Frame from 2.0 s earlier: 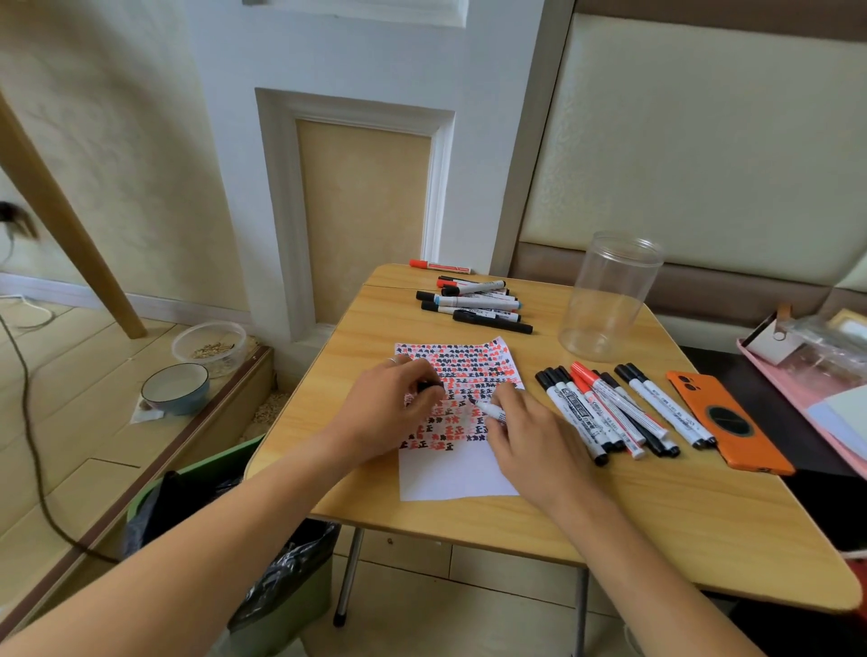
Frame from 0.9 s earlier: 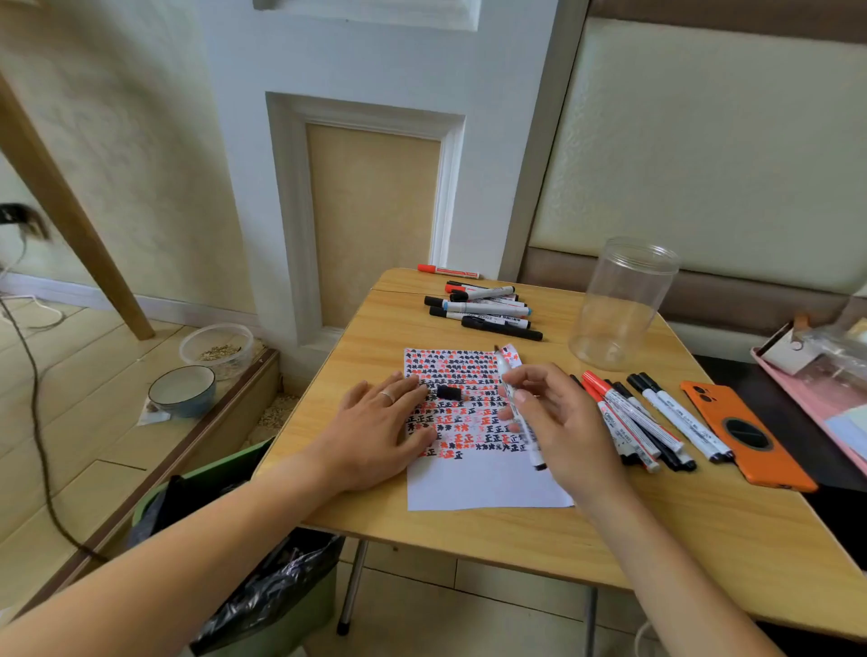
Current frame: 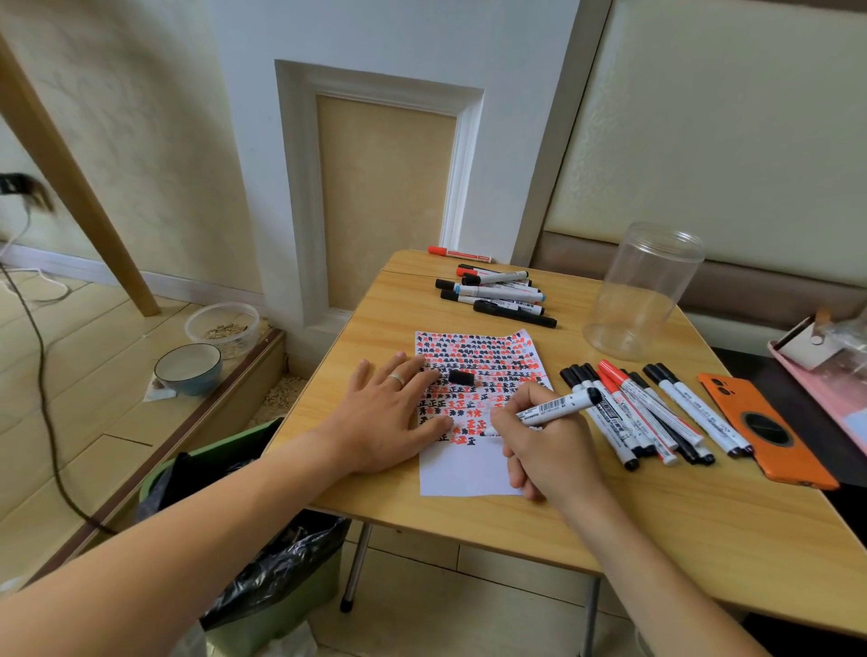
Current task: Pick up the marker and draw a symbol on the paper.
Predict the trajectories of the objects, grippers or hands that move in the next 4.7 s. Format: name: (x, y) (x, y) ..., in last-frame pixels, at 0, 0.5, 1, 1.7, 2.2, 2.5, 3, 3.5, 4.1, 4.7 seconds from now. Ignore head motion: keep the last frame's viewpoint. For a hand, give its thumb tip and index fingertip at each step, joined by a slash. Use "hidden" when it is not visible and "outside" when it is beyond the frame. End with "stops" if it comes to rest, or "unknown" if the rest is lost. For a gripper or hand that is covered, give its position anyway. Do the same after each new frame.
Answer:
white marker with black ends: (549, 410) (531, 416) (539, 417) (543, 418) (536, 421) (536, 422) (542, 420) (565, 415) (602, 418) (555, 407)
black marker cap: (461, 378) (461, 378) (461, 378) (461, 378) (461, 378) (461, 378) (461, 378) (462, 381) (478, 406) (450, 395)
left hand: (451, 414)/(439, 366) (450, 414)/(440, 367) (449, 414)/(439, 367) (450, 414)/(440, 367) (449, 414)/(439, 367) (450, 414)/(440, 366) (452, 413)/(440, 366) (457, 382)/(467, 357) (464, 413)/(475, 399) (477, 401)/(477, 392)
right hand: (496, 409)/(507, 425) (491, 412)/(502, 428) (493, 414)/(505, 426) (495, 416)/(504, 428) (489, 418)/(500, 429) (488, 417)/(499, 429) (492, 419)/(505, 429) (496, 410)/(508, 426) (502, 396)/(510, 414) (524, 383)/(520, 407)

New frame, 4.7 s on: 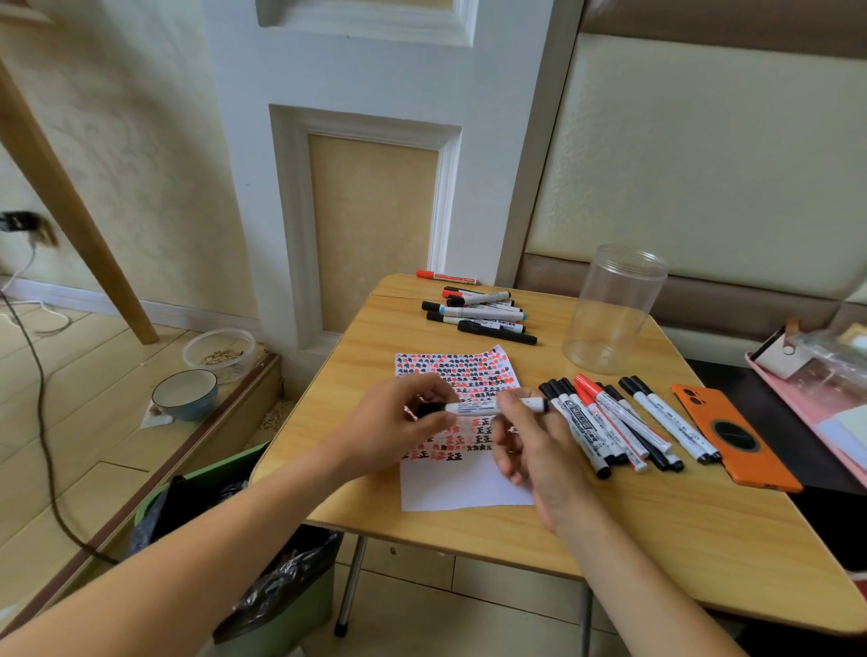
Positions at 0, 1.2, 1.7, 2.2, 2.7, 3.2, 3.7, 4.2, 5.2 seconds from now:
white marker with black ends: (481, 406) (463, 427) (540, 404) (553, 421) stops
black marker cap: (429, 409) (423, 402) (531, 389) stops
all-black marker: (497, 333) (497, 333) (497, 333) (497, 333) (482, 328) (473, 324) (460, 412) (472, 441) (479, 438)
black marker cap: (469, 326) (469, 326) (469, 326) (469, 326) (468, 325) (460, 320) (433, 407) (447, 424) (435, 400)
left hand: (455, 414)/(455, 406) (463, 419)/(456, 389) (436, 408)/(439, 380) (431, 376)/(429, 357) (428, 371)/(426, 353) (423, 366)/(422, 343) (450, 409)/(457, 406) (448, 418)/(446, 429) (447, 403)/(448, 389)
right hand: (497, 396)/(493, 418) (468, 431)/(471, 433) (555, 429)/(553, 424) (538, 387)/(538, 389) (490, 325)/(484, 319) (480, 327)/(478, 318) (462, 421)/(458, 404) (455, 437)/(466, 447) (467, 435)/(471, 426)

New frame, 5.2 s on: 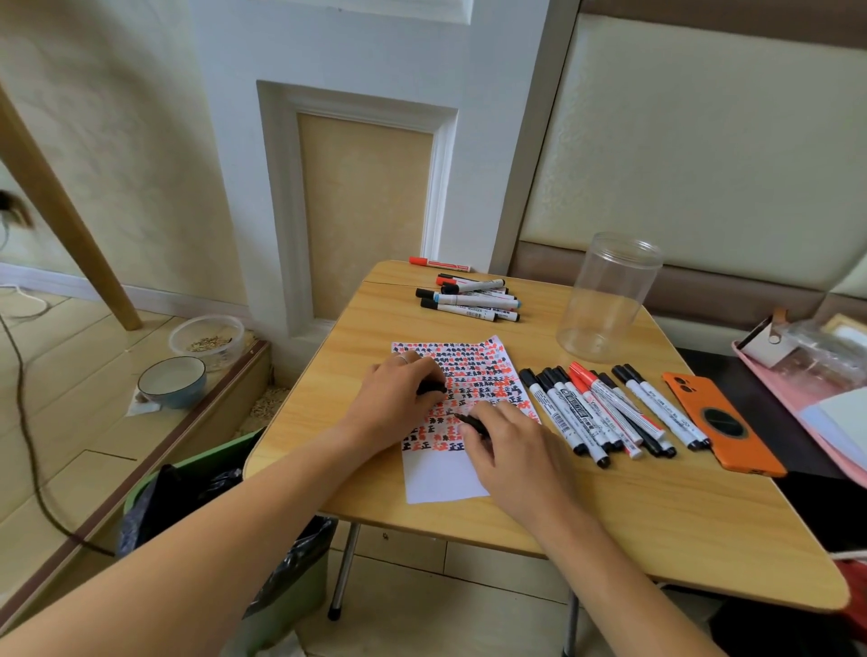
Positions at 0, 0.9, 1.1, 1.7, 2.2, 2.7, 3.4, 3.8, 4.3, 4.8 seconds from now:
all-black marker: (475, 425) (513, 382) (515, 407) (518, 413) (518, 413) (520, 412) (518, 414) (520, 412) (532, 408) (507, 406)
black marker cap: (431, 387) (430, 395) (430, 395) (430, 395) (430, 395) (430, 395) (430, 395) (430, 395) (437, 405) (452, 418)
left hand: (442, 390)/(444, 377) (424, 419)/(416, 369) (425, 420)/(416, 370) (428, 424)/(417, 370) (428, 424)/(416, 370) (429, 425)/(417, 371) (429, 424)/(417, 371) (433, 413)/(417, 368) (442, 410)/(452, 397) (460, 427)/(463, 414)
right hand: (464, 423)/(468, 414) (483, 406)/(479, 385) (476, 409)/(484, 415) (479, 422)/(487, 432) (480, 424)/(487, 433) (482, 424)/(489, 437) (480, 426)/(488, 439) (484, 427)/(492, 442) (487, 405)/(495, 413) (509, 388)/(475, 407)

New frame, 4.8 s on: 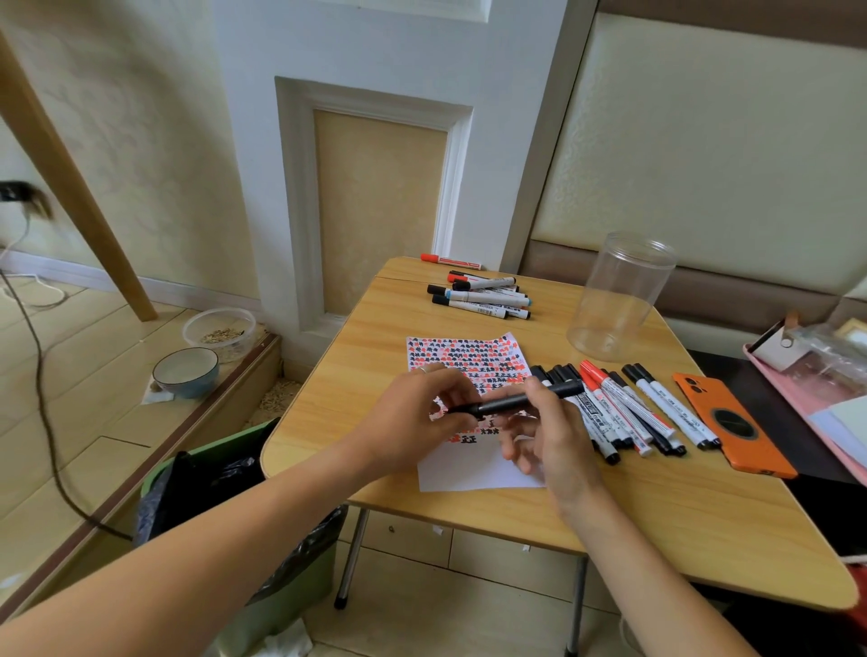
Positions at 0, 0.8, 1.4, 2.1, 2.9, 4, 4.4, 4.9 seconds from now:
all-black marker: (520, 400) (490, 409) (421, 350) hidden hidden hidden hidden hidden
black marker cap: (465, 410) (443, 408) (377, 366) hidden hidden hidden hidden hidden
white marker with blue end: (488, 298) (488, 298) (488, 298) (488, 298) (488, 298) (459, 288) (460, 361) (470, 404)
left hand: (472, 420)/(475, 407) (472, 412)/(476, 411) (406, 357)/(410, 351) (257, 458)/(239, 452) (441, 352)/(442, 329) (438, 347)/(433, 325) (448, 354)/(453, 342) (471, 396)/(453, 413)
right hand: (522, 382)/(487, 400) (490, 406)/(491, 408) (482, 390)/(486, 371) (440, 424)/(436, 394) (442, 403)/(435, 380) (465, 286)/(465, 281) (455, 367)/(448, 353) (464, 410)/(476, 404)

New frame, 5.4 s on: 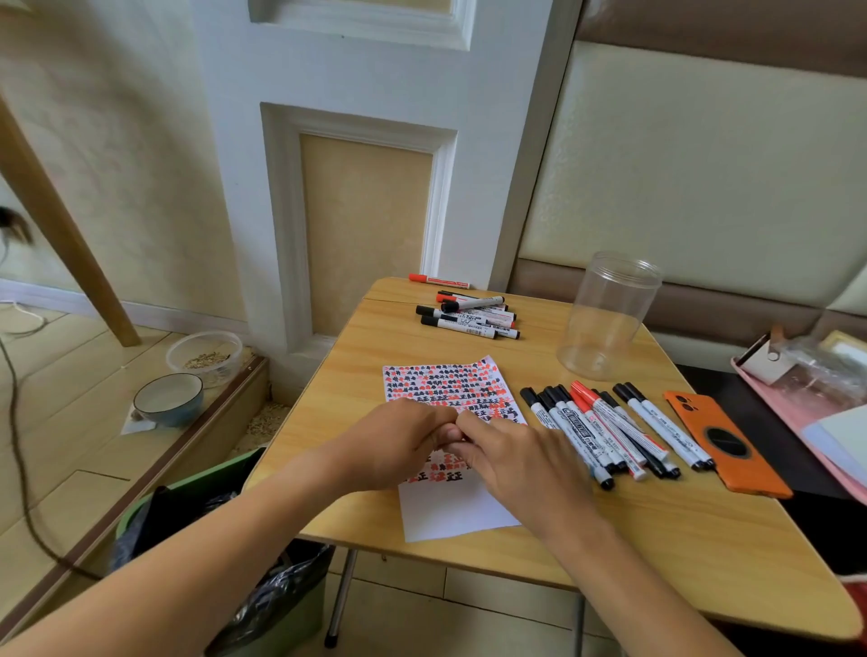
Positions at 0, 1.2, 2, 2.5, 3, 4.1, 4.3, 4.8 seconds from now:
white marker with blue end: (462, 433) (543, 415) (531, 433) (533, 434) (533, 434) (535, 430) (534, 429) (564, 424)
left hand: (457, 426)/(441, 445) (436, 417)/(425, 377) (447, 435)/(424, 378) (447, 435)/(426, 378) (447, 434)/(425, 378) (438, 424)/(446, 409) stops
right hand: (450, 447)/(473, 438) (489, 427)/(491, 416) (475, 446)/(488, 463) (479, 447)/(490, 462) (480, 447)/(491, 462) (479, 451)/(493, 462) (478, 450)/(493, 461) (501, 424)/(508, 429)

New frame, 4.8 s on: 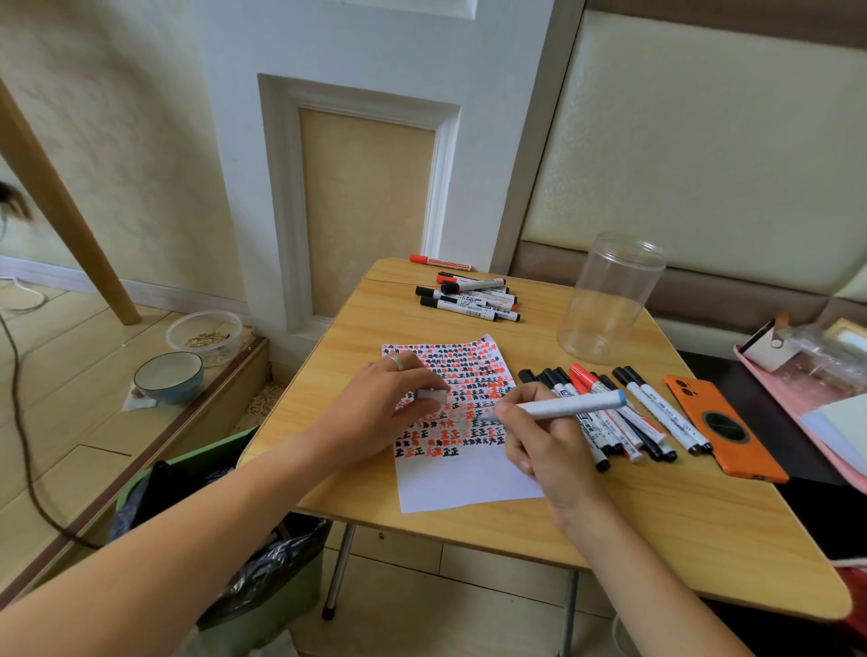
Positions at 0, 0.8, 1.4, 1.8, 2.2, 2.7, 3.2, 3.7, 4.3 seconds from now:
white marker with blue end: (561, 405) (520, 397) (465, 406) (467, 408) (469, 407) (506, 383) (459, 400) (465, 419) (480, 416)
white marker cap: (432, 396) (452, 405) (408, 387) (413, 389) (414, 389) hidden hidden hidden hidden
left hand: (437, 398)/(446, 384) (477, 408)/(465, 401) (450, 399)/(449, 389) (448, 394)/(446, 401) (451, 395)/(446, 397) (469, 390)/(464, 406) (449, 386)/(441, 416) (453, 400)/(436, 425) (459, 395)/(442, 417)
right hand: (498, 404)/(504, 408) (478, 389)/(477, 407) (468, 407)/(471, 411) (463, 415)/(473, 420) (462, 415)/(469, 416) (471, 392)/(468, 392) (456, 420)/(458, 390) (448, 416)/(457, 416) (455, 418)/(473, 417)

